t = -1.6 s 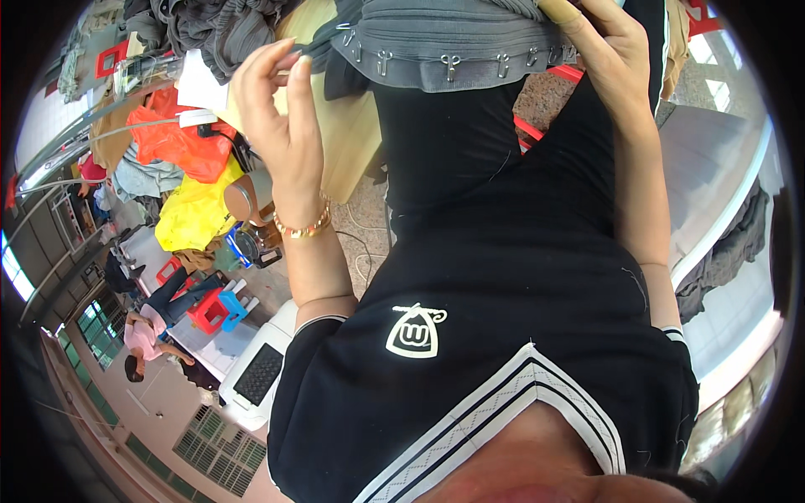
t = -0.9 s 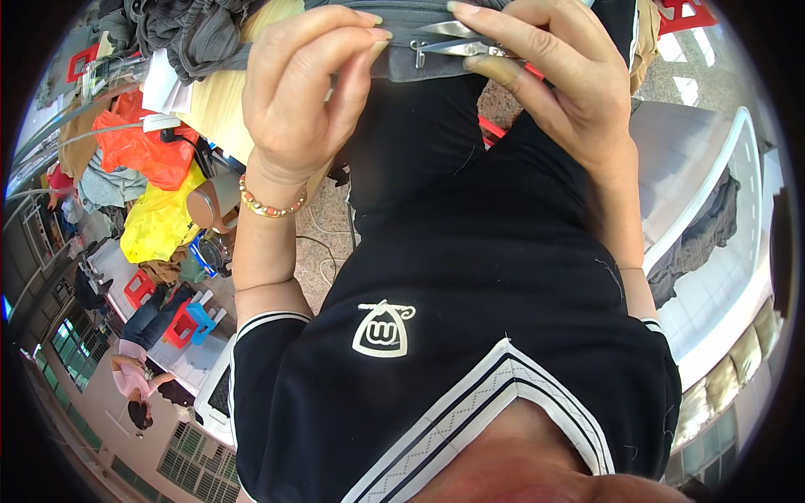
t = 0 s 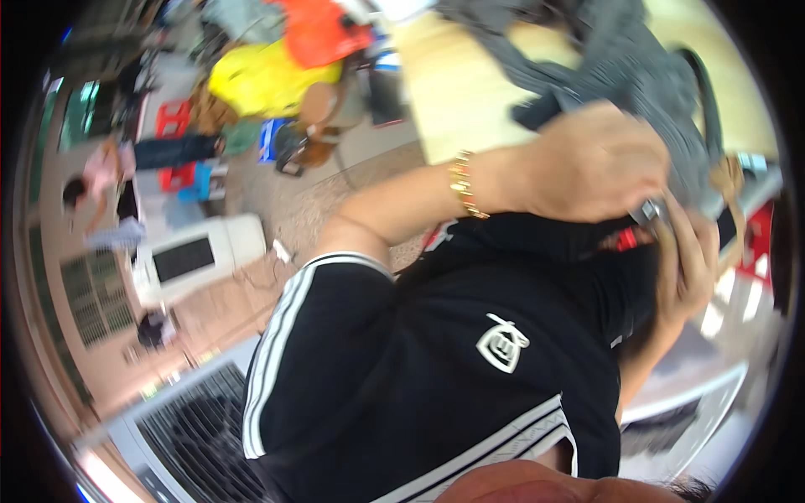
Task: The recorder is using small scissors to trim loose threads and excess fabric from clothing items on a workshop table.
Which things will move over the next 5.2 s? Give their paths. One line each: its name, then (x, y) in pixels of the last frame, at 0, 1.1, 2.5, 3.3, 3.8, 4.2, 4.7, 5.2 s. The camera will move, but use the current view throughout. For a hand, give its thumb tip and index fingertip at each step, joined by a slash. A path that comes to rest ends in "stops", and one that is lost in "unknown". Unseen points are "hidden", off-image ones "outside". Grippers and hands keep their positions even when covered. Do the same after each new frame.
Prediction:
small metal thread snips: (659, 207) hidden (662, 196) (674, 198) (689, 191) hidden hidden hidden
gray ribbed garment with metal hooks: (654, 101) (666, 146) (664, 157) (670, 160) (659, 155) (640, 166) (635, 160) (650, 180)
left hand: (642, 191)/(648, 186) (618, 136)/(629, 133) (604, 133)/(622, 135) (638, 166)/(653, 161) (620, 161)/(632, 163) (562, 72)/(576, 62) (587, 117)/(590, 98) (605, 168)/(637, 159)
right hand: (660, 220)/(670, 192) (670, 222)/(688, 191) (662, 219)/(673, 180) (677, 218)/(683, 183) (686, 206)/(698, 176) (697, 227)/(716, 203) (690, 178)/(691, 156) (678, 221)/(705, 198)

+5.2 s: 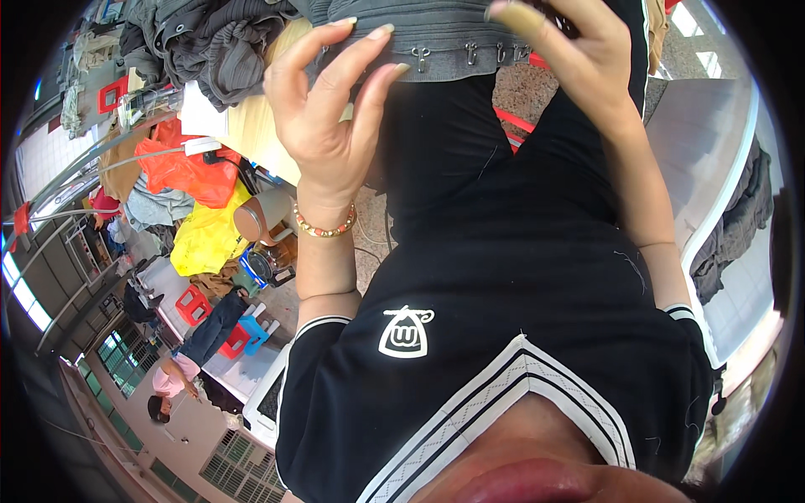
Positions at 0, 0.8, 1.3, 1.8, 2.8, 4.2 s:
small metal thread snips: hidden (439, 52) (427, 51) (414, 48) hidden outside
gray ribbed garment with metal hooks: (428, 28) (403, 29) (389, 30) (394, 22) outside outside
right hand: (492, 20)/outside (472, 72)/(444, 25) (454, 64)/(417, 12) (436, 54)/(407, 21) outside outside

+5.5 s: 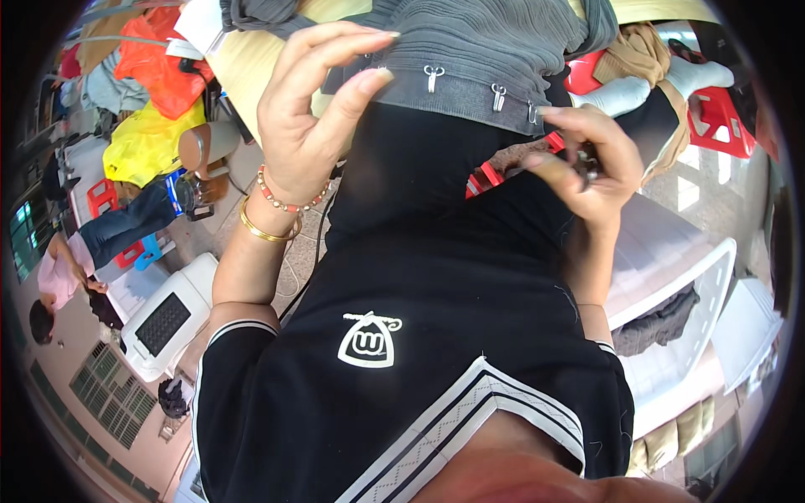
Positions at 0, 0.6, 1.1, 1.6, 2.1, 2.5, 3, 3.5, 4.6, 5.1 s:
small metal thread snips: (587, 161) (562, 181) (548, 194) (529, 199) (520, 124) (505, 117) (494, 102) (516, 100) (699, 51) hidden
gray ribbed garment with metal hooks: (465, 53) (465, 62) (471, 83) (496, 94) (487, 91) (497, 92) (471, 75) (473, 71) hidden (401, 92)
light blue striped sweater: hidden hidden hidden (134, 344) (134, 344) (134, 344) (134, 344) (134, 344) (186, 46) (92, 59)
left hand: (378, 77)/(384, 45) (348, 67)/(364, 51) (404, 102)/(405, 60) (437, 96)/(449, 83) (456, 99)/(453, 85) (452, 89)/(456, 79) (395, 60)/(417, 47) (438, 99)/(441, 93) (552, 112)/(577, 26) outside
right hand: (516, 164)/(544, 111) (527, 161)/(530, 144) (531, 165)/(520, 150) (519, 178)/(518, 154) (510, 152)/(522, 88) (507, 146)/(517, 92) (502, 131)/(508, 61) (529, 122)/(521, 84) unknown

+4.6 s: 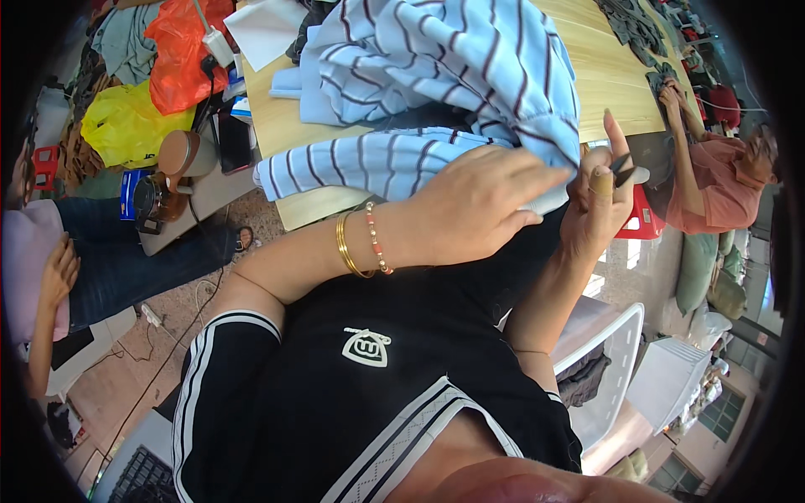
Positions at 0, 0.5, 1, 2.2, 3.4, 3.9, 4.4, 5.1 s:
small metal thread snips: (621, 171) hidden hidden (558, 66) hidden hidden (436, 259) (602, 178)
light blue striped sweater: (434, 82) (494, 66) (570, 41) (569, 100) (590, 115) (535, 79) (448, 80) (581, 139)
left hand: (536, 205)/(562, 160) (332, 44)/(341, 22) unknown
right hand: (602, 156)/(605, 119) (675, 65)/(675, 58) unknown

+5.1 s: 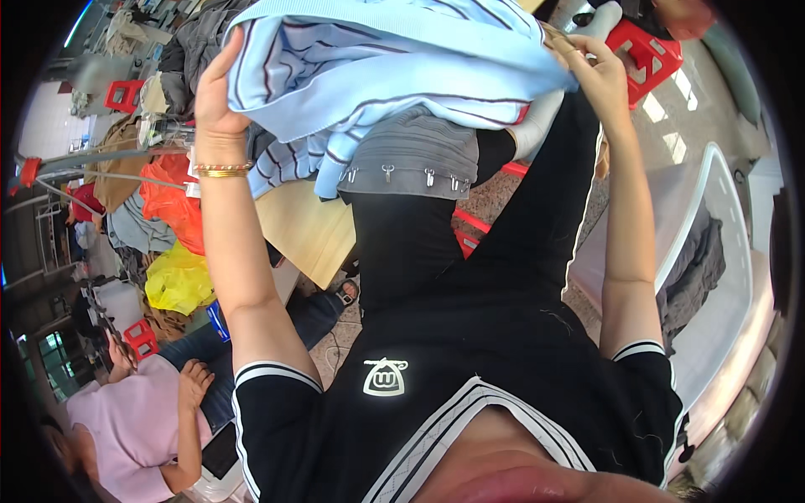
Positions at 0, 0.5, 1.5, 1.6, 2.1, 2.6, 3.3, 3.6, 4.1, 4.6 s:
small metal thread snips: (562, 45) (384, 116) hidden hidden hidden hidden (470, 146) (454, 151) (454, 142) (470, 125)
light blue striped sweater: (384, 69) (344, 65) (425, 86) (438, 126) (470, 133) (531, 123) (398, 166) (395, 173) (383, 189) (390, 183)
left hand: (235, 34)/(268, 20) (178, 78)/(212, 34) (460, 153)/(435, 97) (513, 211)/(534, 172) (533, 242)/(565, 217) (546, 38)/(559, 45) (347, 153)/(357, 131) (352, 167)/(356, 135) (360, 183)/(356, 145) (360, 182)/(357, 147)
right hand: (566, 44)/(565, 38) (382, 132)/(380, 113) outside/(579, 8) outside (660, 68)/(611, 16) (669, 36)/outside (418, 157)/(412, 83) (426, 174)/(410, 113) (442, 160)/(435, 143) (427, 130)/(418, 124)

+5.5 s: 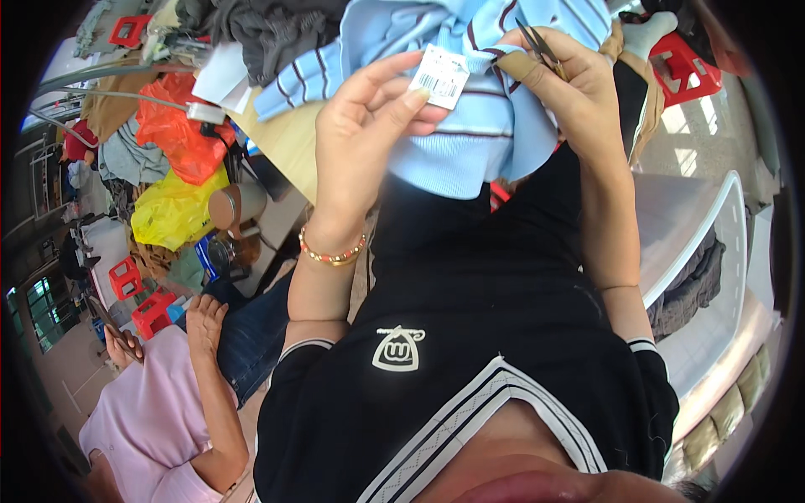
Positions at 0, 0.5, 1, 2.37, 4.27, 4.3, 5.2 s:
small metal thread snips: (543, 53) hidden hidden hidden (591, 102) (589, 104) (502, 111)
gray ribbed garment with metal hooks: hidden hidden (518, 85) (518, 85) (518, 85) (518, 85) (444, 109)
light blue striped sweater: (465, 88) (462, 14) (89, 115) (97, 397) (169, 263) (169, 263) hidden
left hand: (420, 95)/(418, 58) outside (26, 263)/(19, 240) unknown
right hand: (502, 60)/(491, 38) (537, 69)/(517, 7) (636, 63)/(624, 48) (590, 52)/(579, 48) (554, 100)/(551, 87) (553, 106)/(550, 90) (506, 132)/(489, 86)

